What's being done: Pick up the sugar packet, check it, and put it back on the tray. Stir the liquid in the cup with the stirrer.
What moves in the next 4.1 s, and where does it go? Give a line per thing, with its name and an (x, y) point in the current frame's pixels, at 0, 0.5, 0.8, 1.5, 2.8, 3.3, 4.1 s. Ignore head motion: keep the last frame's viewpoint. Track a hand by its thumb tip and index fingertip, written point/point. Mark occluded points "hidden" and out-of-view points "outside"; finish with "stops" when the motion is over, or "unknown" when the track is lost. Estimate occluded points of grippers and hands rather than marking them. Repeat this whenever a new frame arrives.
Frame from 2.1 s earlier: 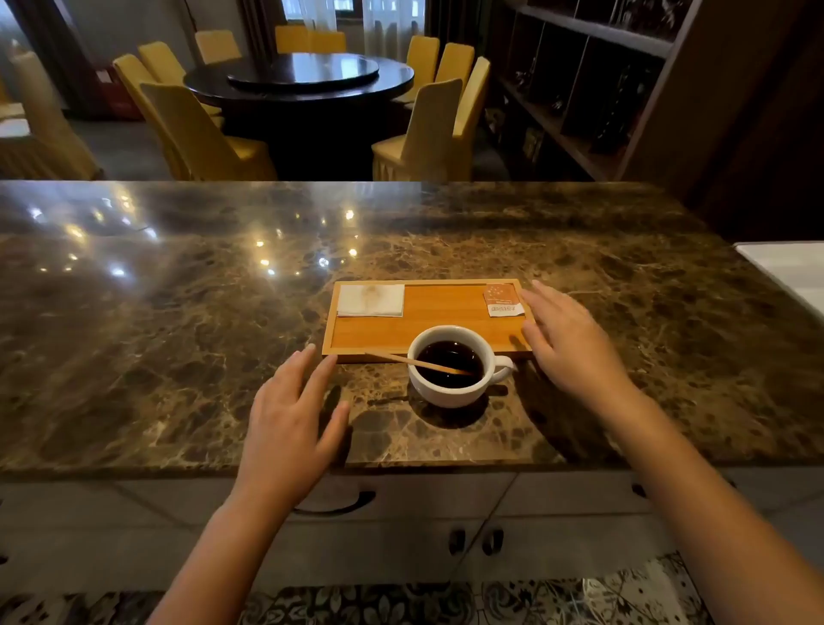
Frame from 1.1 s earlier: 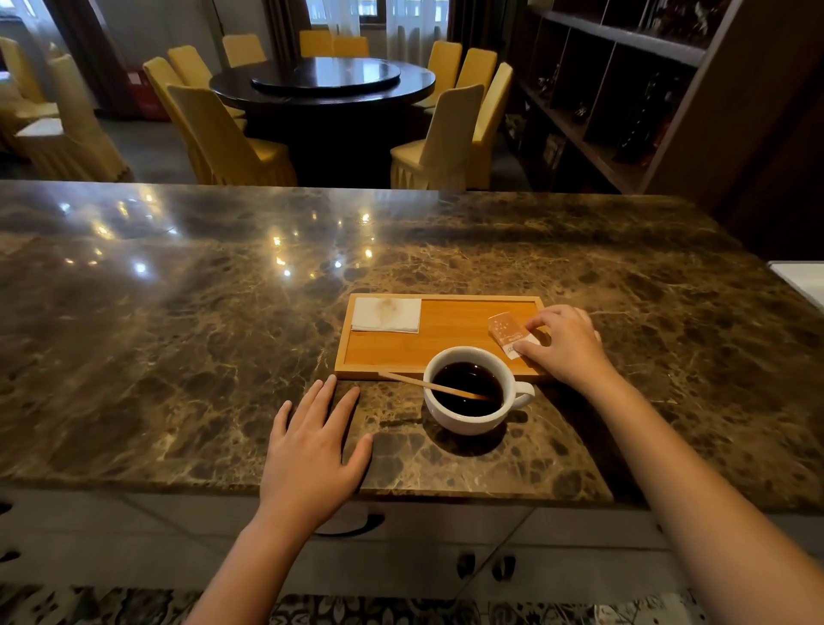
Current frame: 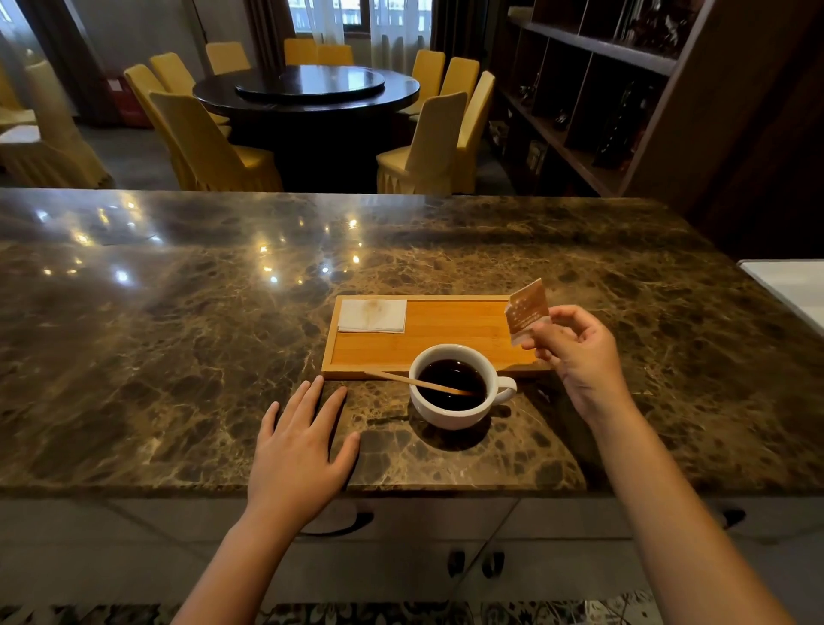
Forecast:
orange and white sugar packet: (528, 312) (477, 328) (470, 336) (508, 317) (493, 316) (500, 321) (500, 321)
wooden stirrer: (420, 383) (420, 383) (420, 383) (420, 383) (420, 383) (420, 383) (434, 344)
right hand: (532, 321)/(537, 312) (502, 318)/(492, 305) (495, 322)/(486, 313) (523, 323)/(521, 323) (506, 336)/(488, 318) (499, 323)/(484, 304) (422, 338)/(415, 332)

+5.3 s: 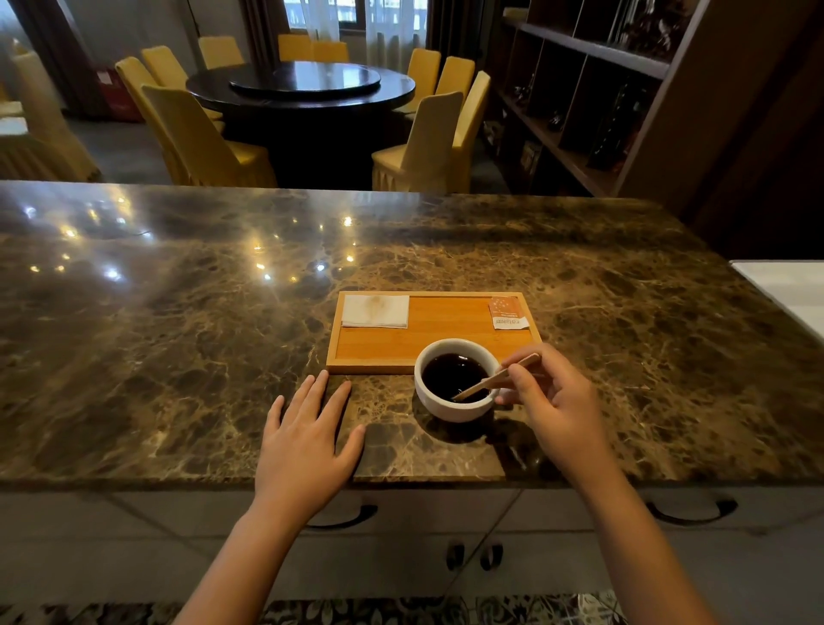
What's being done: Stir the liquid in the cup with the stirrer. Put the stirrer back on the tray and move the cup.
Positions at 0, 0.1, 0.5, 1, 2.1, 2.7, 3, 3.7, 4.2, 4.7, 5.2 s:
wooden stirrer: (494, 378) (489, 377) (489, 371) (480, 364) (492, 366) (508, 349) (530, 326) (389, 283) (368, 331) stops
right hand: (511, 365)/(500, 366) (503, 368)/(491, 366) (503, 370)/(492, 369) (499, 356)/(487, 355) (502, 359)/(493, 360) (538, 320)/(525, 307) (557, 296)/(544, 293) (389, 276)/(380, 271) (373, 338)/(364, 331) (367, 343)/(361, 333) (496, 337)/(484, 322)

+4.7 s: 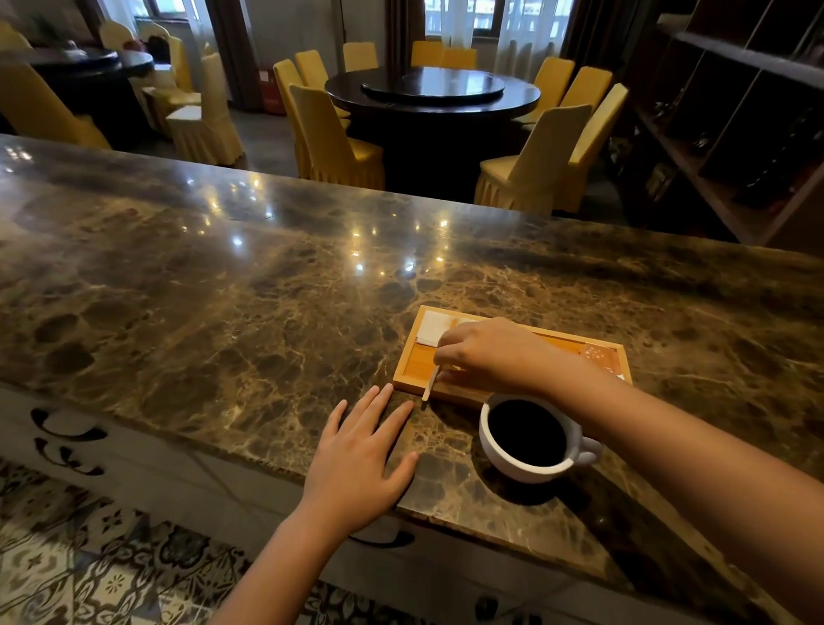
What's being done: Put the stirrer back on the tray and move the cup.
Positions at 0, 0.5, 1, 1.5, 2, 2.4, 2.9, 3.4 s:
white coffee cup: (530, 436) (530, 436) (530, 436) (528, 441) (558, 358) (544, 336) (539, 342) (542, 343)
right hand: (437, 370)/(433, 356) (583, 398)/(571, 377) (580, 443)/(571, 460) (583, 446)/(571, 469) (613, 357)/(596, 376) (593, 335)/(577, 351) stops

